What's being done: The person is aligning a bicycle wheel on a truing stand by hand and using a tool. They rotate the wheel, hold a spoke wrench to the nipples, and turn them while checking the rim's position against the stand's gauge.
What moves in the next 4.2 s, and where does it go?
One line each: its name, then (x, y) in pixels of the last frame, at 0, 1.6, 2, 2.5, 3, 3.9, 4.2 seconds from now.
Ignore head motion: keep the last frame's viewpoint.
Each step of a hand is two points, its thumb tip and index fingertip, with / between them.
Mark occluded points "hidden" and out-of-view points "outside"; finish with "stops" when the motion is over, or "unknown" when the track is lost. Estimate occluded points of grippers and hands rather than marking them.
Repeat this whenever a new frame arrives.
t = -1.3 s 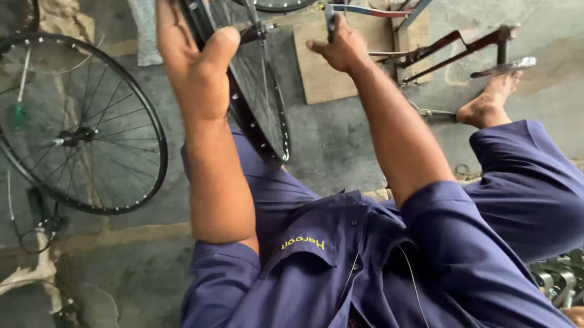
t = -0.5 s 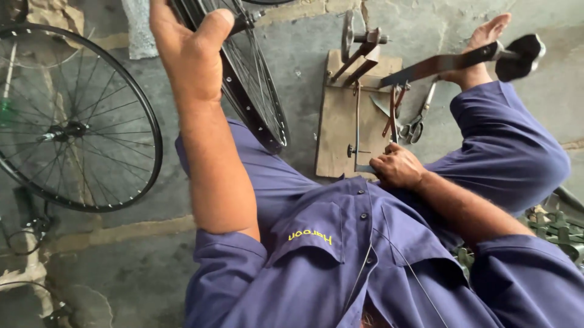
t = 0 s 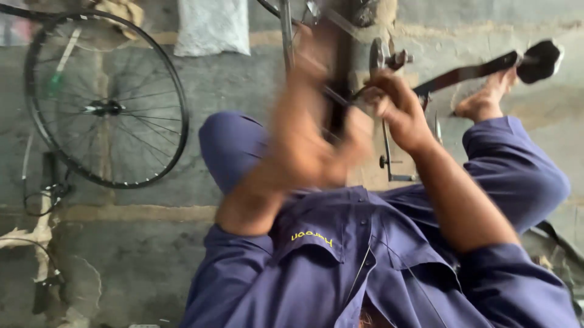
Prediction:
bicycle wheel with shiny dark rim and plain hub: (328, 50) (568, 250) (529, 190) (524, 190) (543, 164) stops
black bicycle wheel with sprocket and white rim tape: (297, 40) (297, 40) (297, 40) outside outside outside outside
metal truing stand on wooden base: (388, 114) (388, 114) (388, 114) (388, 114) (388, 114) (388, 114) (339, 104)
left hand: (353, 121)/(347, 72) (267, 45)/(258, 12) (259, 51)/(256, 67) outside unknown
right hand: (380, 107)/(375, 73) (538, 186)/(545, 178) (544, 180)/(557, 176) (523, 185)/(538, 179) (560, 175)/outside outside outside

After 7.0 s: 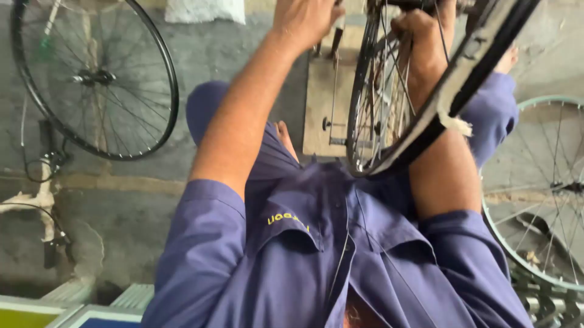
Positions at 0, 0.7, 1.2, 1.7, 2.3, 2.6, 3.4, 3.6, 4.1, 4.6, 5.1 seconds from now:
black bicycle wheel with sprocket and white rim tape: (420, 46) (432, 93) (461, 55) (427, 28) (406, 24) (378, 23) (374, 15) (372, 11) (413, 18) (417, 23) (422, 24)
metal truing stand on wooden base: (339, 87) (339, 87) (379, 81) (351, 81) (332, 84) stops

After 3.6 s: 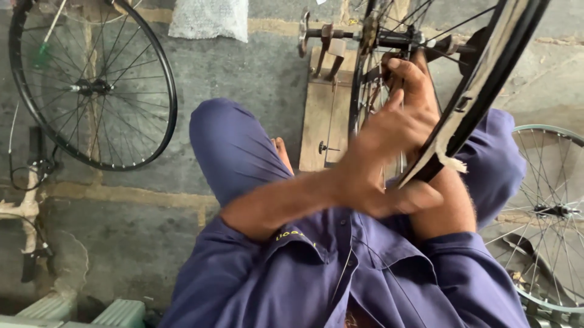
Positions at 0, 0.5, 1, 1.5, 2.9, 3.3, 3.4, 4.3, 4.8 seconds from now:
black bicycle wheel with sprocket and white rim tape: (401, 40) (416, 55) (421, 59) (427, 60) (373, 47) stops
left hand: (426, 190)/(420, 154) (383, 32)/(369, 18) (374, 40)/(366, 17) (374, 42)/(370, 20) (328, 7)/(313, 1) (328, 9)/(313, 10) (323, 7)/(308, 7) (322, 12)/(305, 3) (320, 12)/outside
right hand: (395, 89)/(402, 69) (384, 74)/(385, 61) (462, 87)/(482, 42) (465, 83)/(463, 55) (414, 55)/(443, 36) (428, 39)/(468, 14) (409, 52)/(453, 28) (419, 51)/(434, 46) (411, 48)/(429, 45)

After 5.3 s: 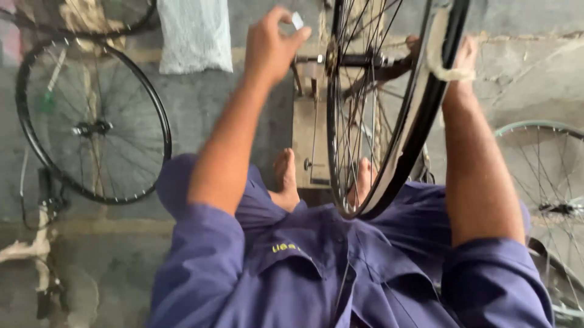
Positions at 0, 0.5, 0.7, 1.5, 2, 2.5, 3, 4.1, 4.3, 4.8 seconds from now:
black bicycle wheel with sprocket and white rim tape: (363, 61) (363, 61) (363, 61) (370, 49) (368, 41) (382, 78) (388, 75) (326, 113) (299, 102) (370, 121)
round silver spoke wrench: hidden hidden hidden hidden hidden hidden (404, 169) (404, 169) (398, 167) (380, 162)
left hand: (308, 30)/(292, 19) (311, 38)/(289, 21) (313, 32)/(295, 14) (390, 163)/(385, 88) (335, 179)/(341, 156) (363, 149)/(342, 116) (357, 140)/(346, 116) (324, 137)/(324, 128) (319, 135)/(320, 128) (330, 136)/(329, 133)
right hand: (418, 33)/(422, 39) (421, 35)/(414, 41) (424, 40)/(420, 45) (423, 24)/(429, 23) (447, 15)/(431, 21) (427, 46)/(435, 34) (434, 41)/(445, 29) (406, 113)/(415, 109) (409, 157)/(412, 151) (400, 154)/(404, 148)

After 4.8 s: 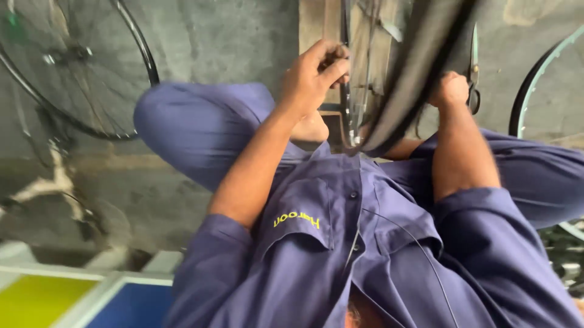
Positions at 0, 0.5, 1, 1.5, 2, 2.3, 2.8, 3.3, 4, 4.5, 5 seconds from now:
black bicycle wheel with sprocket and white rim tape: (401, 41) (438, 39) (436, 40) (436, 37) (433, 30) (429, 34) (433, 40) (440, 24) outside outside outside
round silver spoke wrench: (407, 96) (373, 91) (377, 86) (390, 78) (381, 85) (365, 86) (362, 91) (356, 93) (357, 103) (366, 87) (354, 113)
left hand: (345, 63)/(344, 59) (377, 53)/(372, 47) (377, 52)/(372, 46) (373, 47)/(366, 42) (374, 50)/(369, 43) (370, 48)/(366, 43) (370, 47)/(363, 41) (378, 72)/(359, 60) (363, 98)/(369, 87) (377, 92)/(371, 79) (363, 104)/(367, 102)
right hand: (433, 80)/(440, 71) (376, 87)/(375, 76) (381, 82)/(380, 72) (389, 79)/(384, 67) (381, 83)/(377, 70) (376, 84)/(373, 70) (367, 94)/(374, 82) (354, 117)/(367, 100) (364, 117)/(376, 111) (365, 117)/(376, 111) (366, 127)/(375, 119)

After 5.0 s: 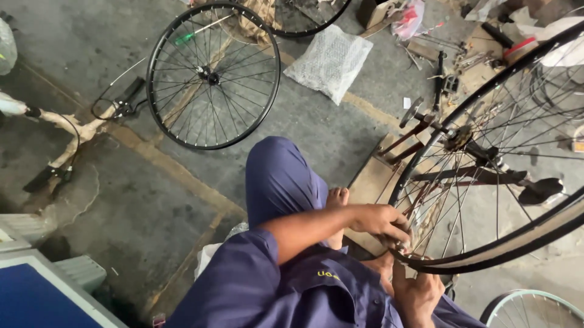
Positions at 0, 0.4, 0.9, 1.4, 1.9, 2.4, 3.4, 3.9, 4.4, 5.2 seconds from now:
black bicycle wheel with sprocket and white rim tape: (479, 150) (476, 152) (485, 154) (488, 163) (483, 153) (487, 149) (487, 151) (490, 145) (492, 151) (491, 195)
round silver spoke wrench: (402, 246) (407, 233) (412, 238) (413, 246) (408, 246) (409, 246) (409, 237) (415, 234) (418, 240) (420, 229)
left hand: (412, 244)/(409, 245) (413, 253)/(412, 243) (415, 251)/(408, 233) (419, 255)/(409, 236) (418, 244)/(421, 239) (420, 245)/(418, 233) (420, 249)/(415, 228) (424, 245)/(414, 223) (419, 249)/(428, 244) (422, 224)/(416, 196)
right hand: (398, 261)/(409, 260) (397, 263)/(408, 260) (395, 259)/(409, 260) (398, 264)/(412, 266) (403, 261)/(414, 262) (405, 257)/(417, 259) (400, 255)/(415, 256) (403, 250)/(415, 253) (422, 271)/(427, 256) (458, 239)/(447, 229)

